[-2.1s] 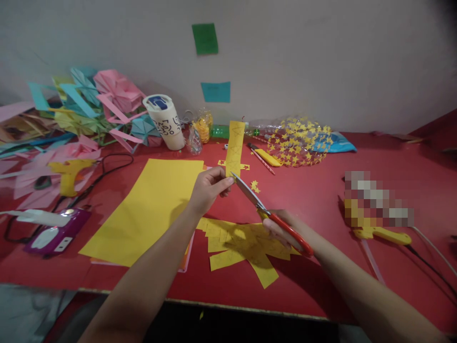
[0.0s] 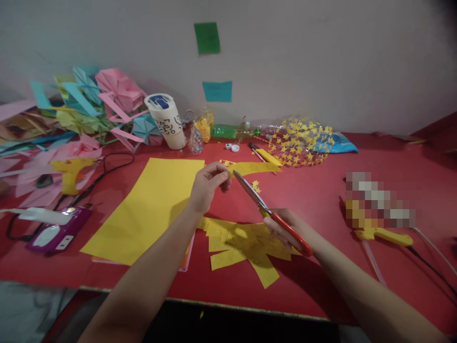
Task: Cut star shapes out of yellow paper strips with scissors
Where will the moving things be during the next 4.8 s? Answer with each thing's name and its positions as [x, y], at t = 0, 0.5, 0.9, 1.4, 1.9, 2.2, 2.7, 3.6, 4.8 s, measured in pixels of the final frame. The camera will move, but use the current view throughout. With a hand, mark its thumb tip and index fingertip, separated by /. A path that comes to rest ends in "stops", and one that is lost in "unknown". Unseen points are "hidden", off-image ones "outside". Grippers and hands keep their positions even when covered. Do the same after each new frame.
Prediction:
yellow paper strip with drawn stars: [253, 168] [256, 174] [255, 184] [255, 189] [255, 190] [255, 190] [255, 190] [255, 191] [265, 178]
left hand: [230, 174]/[226, 177] [233, 176]/[228, 180] [234, 174]/[230, 180] [233, 174]/[230, 182] [235, 175]/[230, 182] [234, 175]/[231, 182] [233, 176]/[231, 181] [231, 175]/[231, 182] [237, 177]/[235, 188]

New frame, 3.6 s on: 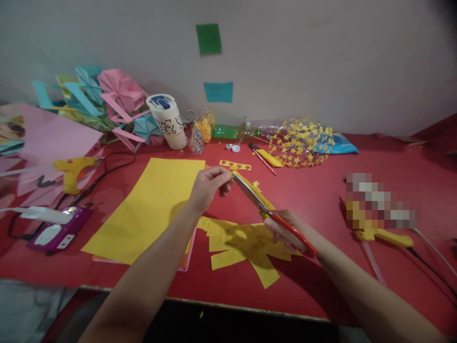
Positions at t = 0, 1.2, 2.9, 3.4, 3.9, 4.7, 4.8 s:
red-handled scissors: [271, 214] [269, 214] [290, 189] [294, 184] [295, 187] [281, 195] [277, 197]
yellow paper strip with drawn stars: [256, 191] [266, 178] [272, 207] [278, 207] [276, 211] [244, 186] [235, 180]
left hand: [232, 175]/[232, 183] [238, 177]/[236, 189] [253, 191]/[251, 197] [252, 190]/[247, 193] [269, 201]/[263, 205] [244, 184]/[238, 185] [236, 177]/[230, 179]
right hand: [256, 220]/[274, 231] [256, 220]/[270, 234] [273, 202]/[279, 201] [273, 195]/[284, 196] [270, 196]/[281, 198] [264, 205]/[279, 210] [262, 207]/[278, 212]

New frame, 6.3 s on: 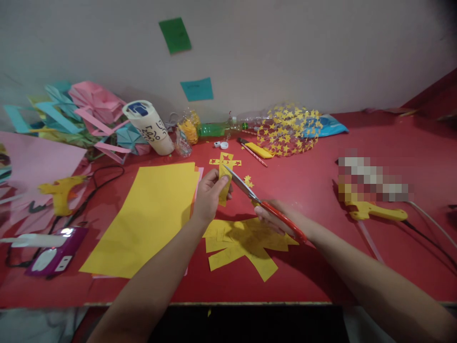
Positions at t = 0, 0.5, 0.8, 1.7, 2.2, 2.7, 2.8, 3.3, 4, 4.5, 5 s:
yellow paper strip with drawn stars: [225, 176] [225, 177] [225, 177] [224, 177] [224, 177] [226, 180] [230, 181] [233, 183] [232, 182] [227, 180] [228, 173]
left hand: [228, 176]/[226, 181] [229, 176]/[226, 181] [228, 176]/[225, 181] [229, 176]/[224, 182] [228, 177]/[224, 183] [225, 174]/[220, 183] [227, 175]/[223, 186] [228, 177]/[224, 188] [229, 177]/[225, 187] [225, 176]/[221, 185] [239, 182]/[234, 186]
right hand: [248, 208]/[264, 220] [247, 209]/[266, 220] [247, 210]/[268, 219] [247, 209]/[269, 218] [247, 210]/[269, 218] [247, 209]/[268, 217] [248, 208]/[266, 218] [248, 212]/[265, 223] [245, 213]/[265, 222] [247, 209]/[266, 220] [258, 202]/[268, 224]

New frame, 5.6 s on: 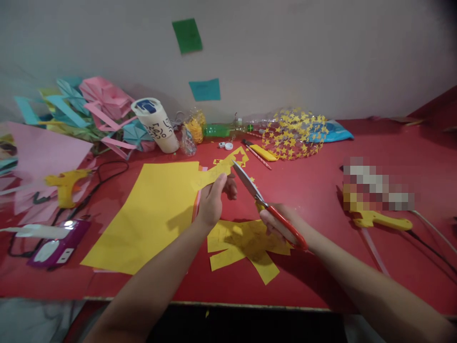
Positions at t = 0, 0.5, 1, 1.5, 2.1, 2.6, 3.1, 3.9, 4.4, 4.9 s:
yellow paper strip with drawn stars: [222, 169] [217, 172] [216, 175] [216, 174] [215, 172] [216, 172] [220, 175] [225, 179] stops
left hand: [225, 170]/[233, 185] [224, 170]/[227, 184] [224, 170]/[227, 184] [226, 171]/[227, 183] [225, 172]/[226, 183] [224, 173]/[225, 184] [231, 170]/[230, 187] [237, 173]/[236, 198] [237, 172]/[236, 197] [232, 171]/[233, 196]
right hand: [250, 213]/[270, 222] [251, 216]/[269, 225] [251, 218]/[272, 225] [250, 214]/[272, 224] [250, 214]/[274, 222] [251, 215]/[273, 224] [248, 216]/[268, 225] [249, 216]/[260, 232] [248, 215]/[264, 231] [245, 218]/[265, 232]

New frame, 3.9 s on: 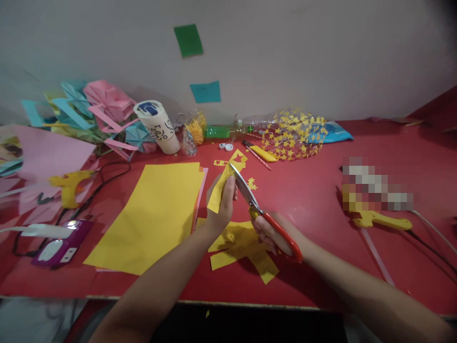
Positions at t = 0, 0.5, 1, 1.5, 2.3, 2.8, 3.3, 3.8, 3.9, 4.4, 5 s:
yellow paper strip with drawn stars: [225, 179] [225, 179] [222, 179] [223, 170] [213, 158] [216, 160] [217, 159] [218, 160] [218, 160] [214, 160] [219, 172]
left hand: [236, 173]/[236, 198] [236, 172]/[236, 197] [232, 171]/[233, 196] [230, 172]/[233, 185] [221, 169]/[222, 176] [223, 172]/[223, 176] [222, 173]/[221, 176] [221, 174]/[220, 178] [221, 174]/[220, 178] [222, 174]/[222, 180] [229, 176]/[228, 189]

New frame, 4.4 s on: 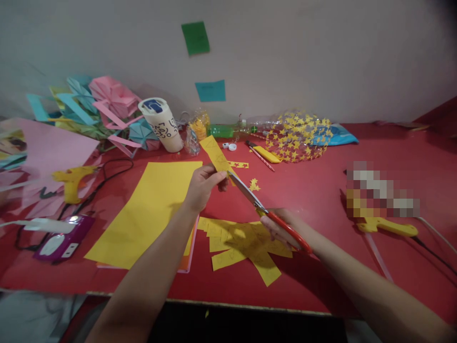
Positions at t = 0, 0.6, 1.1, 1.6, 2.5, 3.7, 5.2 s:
yellow paper strip with drawn stars: [218, 159] [224, 171] [224, 170] [224, 170] [226, 157] [242, 163] [242, 167]
left hand: [227, 173]/[226, 180] [233, 176]/[232, 189] [234, 176]/[231, 189] [232, 176]/[231, 189] [230, 171]/[230, 178] [228, 172]/[228, 179] [226, 173]/[225, 179]

